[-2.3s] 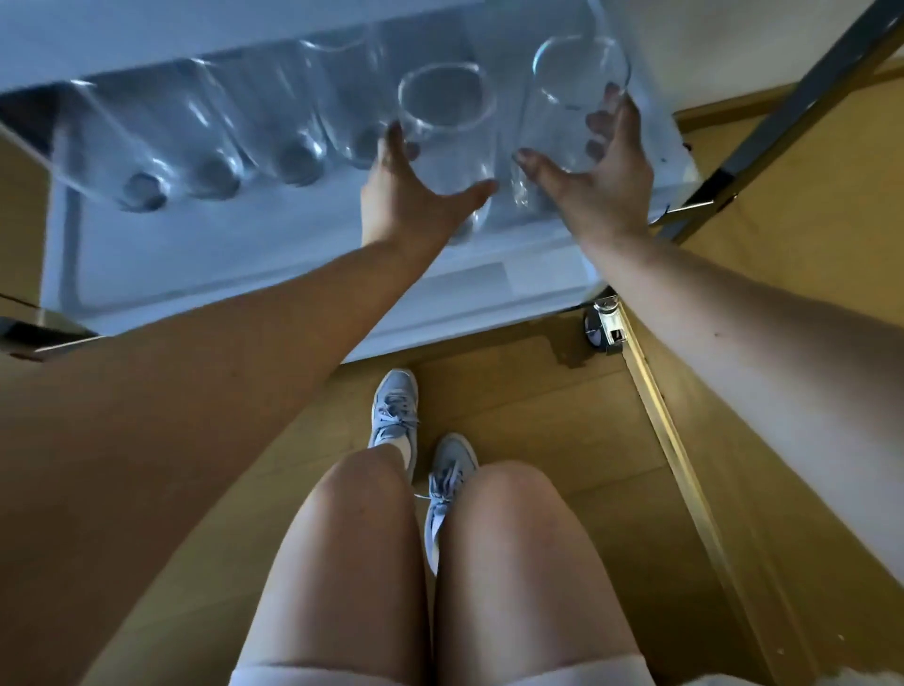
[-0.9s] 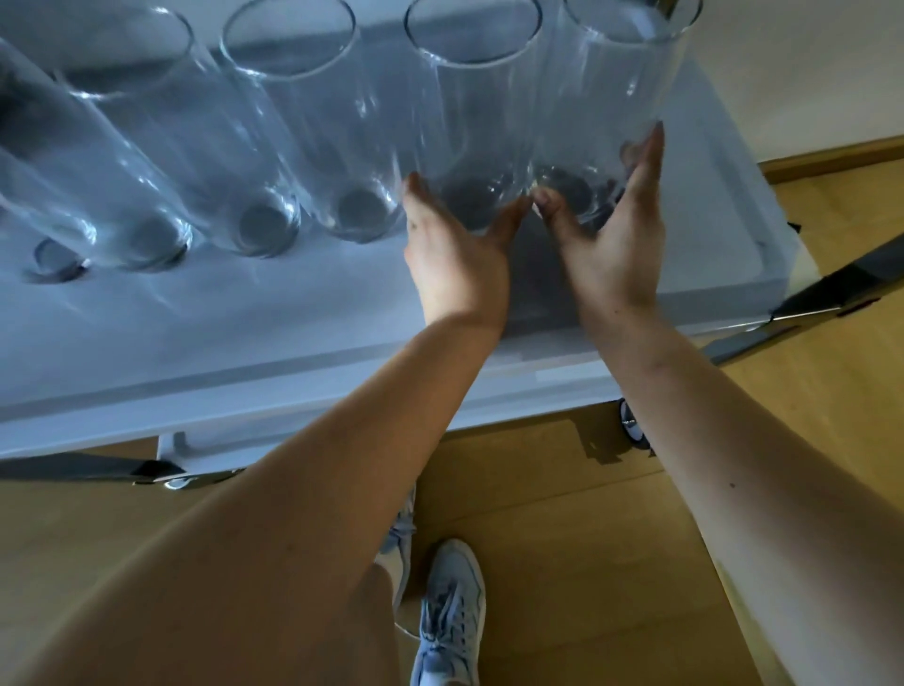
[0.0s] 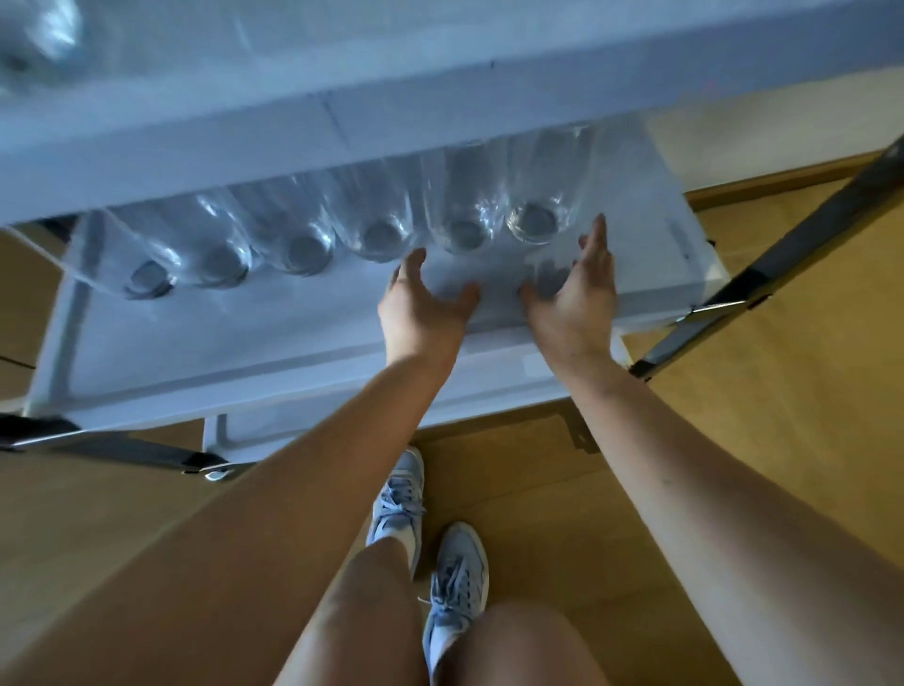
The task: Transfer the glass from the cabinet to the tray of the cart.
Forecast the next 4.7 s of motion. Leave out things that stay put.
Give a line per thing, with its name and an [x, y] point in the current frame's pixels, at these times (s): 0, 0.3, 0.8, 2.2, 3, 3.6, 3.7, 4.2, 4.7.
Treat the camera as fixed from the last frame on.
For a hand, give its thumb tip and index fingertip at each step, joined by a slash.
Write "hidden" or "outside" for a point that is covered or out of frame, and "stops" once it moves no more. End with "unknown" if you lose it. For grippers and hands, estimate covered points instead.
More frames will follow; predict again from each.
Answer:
left hand: [473, 275]/[417, 240] [450, 324]/[384, 261] [706, 538]/[550, 290] unknown
right hand: [524, 277]/[602, 217] [538, 309]/[659, 206] outside unknown

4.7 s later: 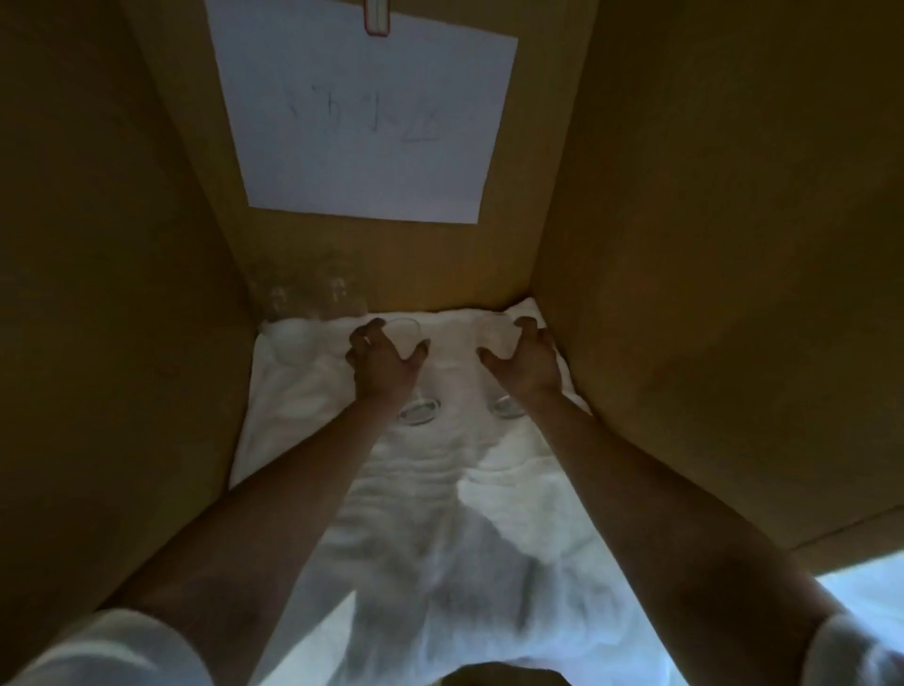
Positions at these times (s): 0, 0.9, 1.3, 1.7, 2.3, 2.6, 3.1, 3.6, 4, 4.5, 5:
tall clear drinking glass: [410, 372] [408, 358] [410, 360] [419, 435] outside outside outside outside outside hidden outside
tall clear drinking glass: [504, 368] [496, 348] [492, 377] [529, 468] outside outside outside outside hidden hidden outside
left hand: [428, 342]/[378, 326] [438, 391]/[384, 350] [438, 396]/[391, 356] [450, 480]/[399, 419] outside outside outside outside outside unknown
right hand: [477, 348]/[517, 325] [466, 380]/[512, 345] [456, 409]/[516, 375] [476, 506]/[545, 461] outside outside outside outside unknown

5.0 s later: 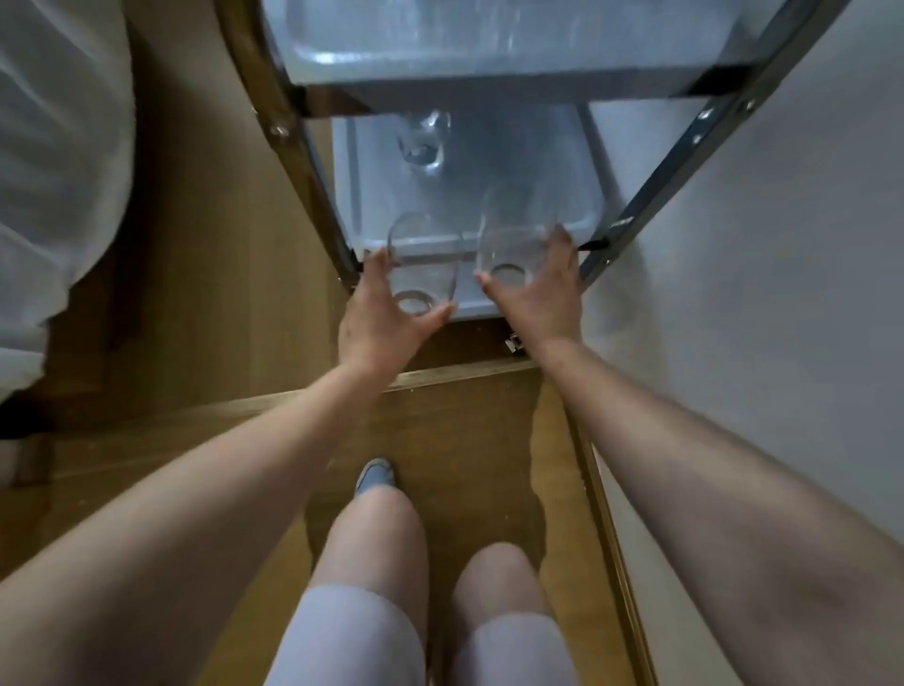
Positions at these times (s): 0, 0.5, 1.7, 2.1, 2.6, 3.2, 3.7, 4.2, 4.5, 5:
tall clear drinking glass: [422, 265] [404, 195] [373, 177] [370, 175] [372, 174] hidden hidden hidden hidden hidden
tall clear drinking glass: [514, 240] [488, 156] [438, 148] [438, 147] [433, 171] hidden hidden hidden hidden hidden
left hand: [459, 306]/[402, 253] [437, 191]/[370, 169] [407, 195]/[329, 168] [407, 197]/[337, 166] [452, 281]/[402, 259] unknown
right hand: [475, 269]/[544, 219] [457, 194]/[516, 150] [416, 207]/[474, 141] [413, 206]/[477, 146] [436, 234]/[504, 195] unknown

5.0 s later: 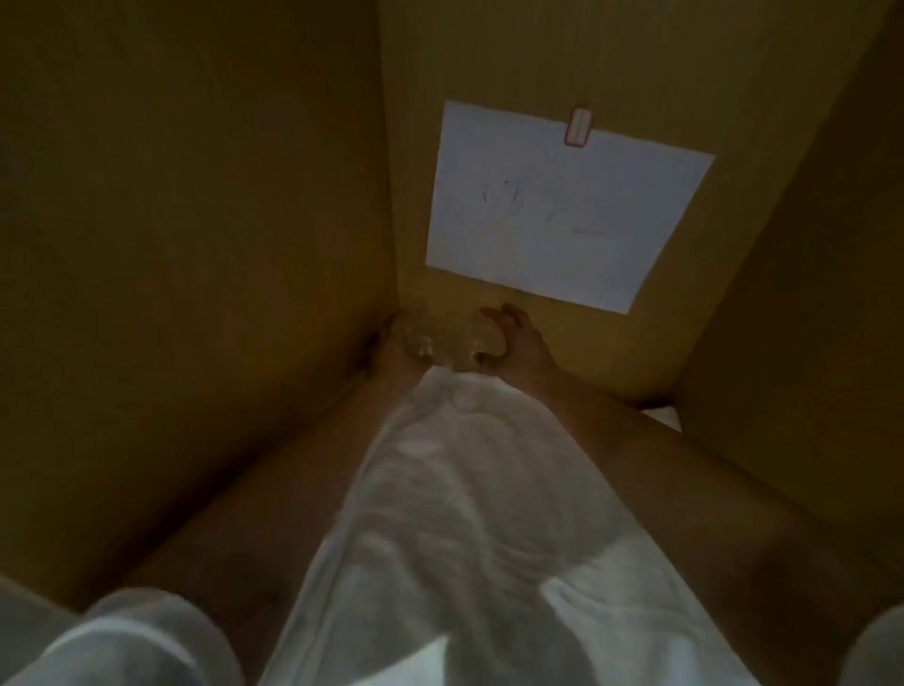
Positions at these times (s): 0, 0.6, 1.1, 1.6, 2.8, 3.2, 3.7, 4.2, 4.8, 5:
tall clear drinking glass: [415, 347] [429, 354] [434, 416] [404, 484] [456, 621] outside hidden hidden hidden hidden
tall clear drinking glass: [477, 348] [492, 356] [533, 463] [550, 491] [595, 668] outside hidden hidden hidden hidden
left hand: [429, 355]/[402, 318] [448, 353]/[431, 322] [461, 433]/[447, 381] [449, 499]/[400, 432] [512, 660]/[484, 545] outside unknown
right hand: [474, 358]/[485, 307] [468, 364]/[480, 329] [494, 482]/[535, 410] [516, 486]/[538, 460] outside/[634, 636] outside unknown

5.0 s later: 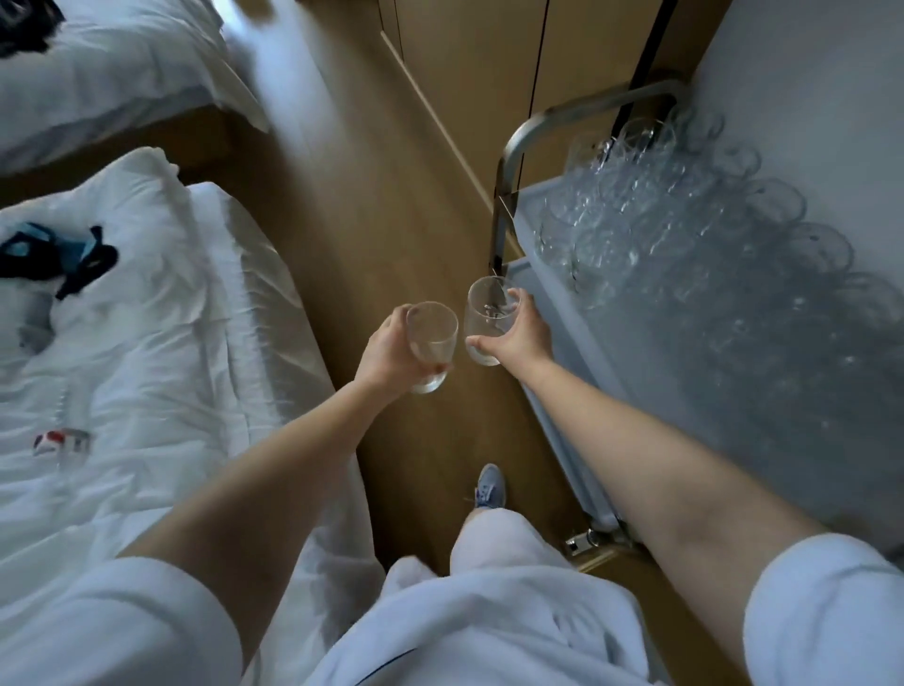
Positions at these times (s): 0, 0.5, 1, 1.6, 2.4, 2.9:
tall clear drinking glass: [429, 345] [444, 230] [473, 280] [443, 288] [533, 276] [549, 277]
tall clear drinking glass: [490, 320] [500, 243] [498, 311] [468, 355] [554, 310] [571, 306]
left hand: [453, 366]/[420, 307] [448, 250]/[446, 205] [463, 295]/[486, 264] [439, 304]/[460, 265] [532, 289]/[542, 252] [542, 292]/[551, 261]
right hand: [464, 338]/[507, 292] [475, 259]/[516, 232] [477, 309]/[522, 313] [452, 344]/[492, 364] [535, 297]/[574, 319] [544, 305]/[586, 322]

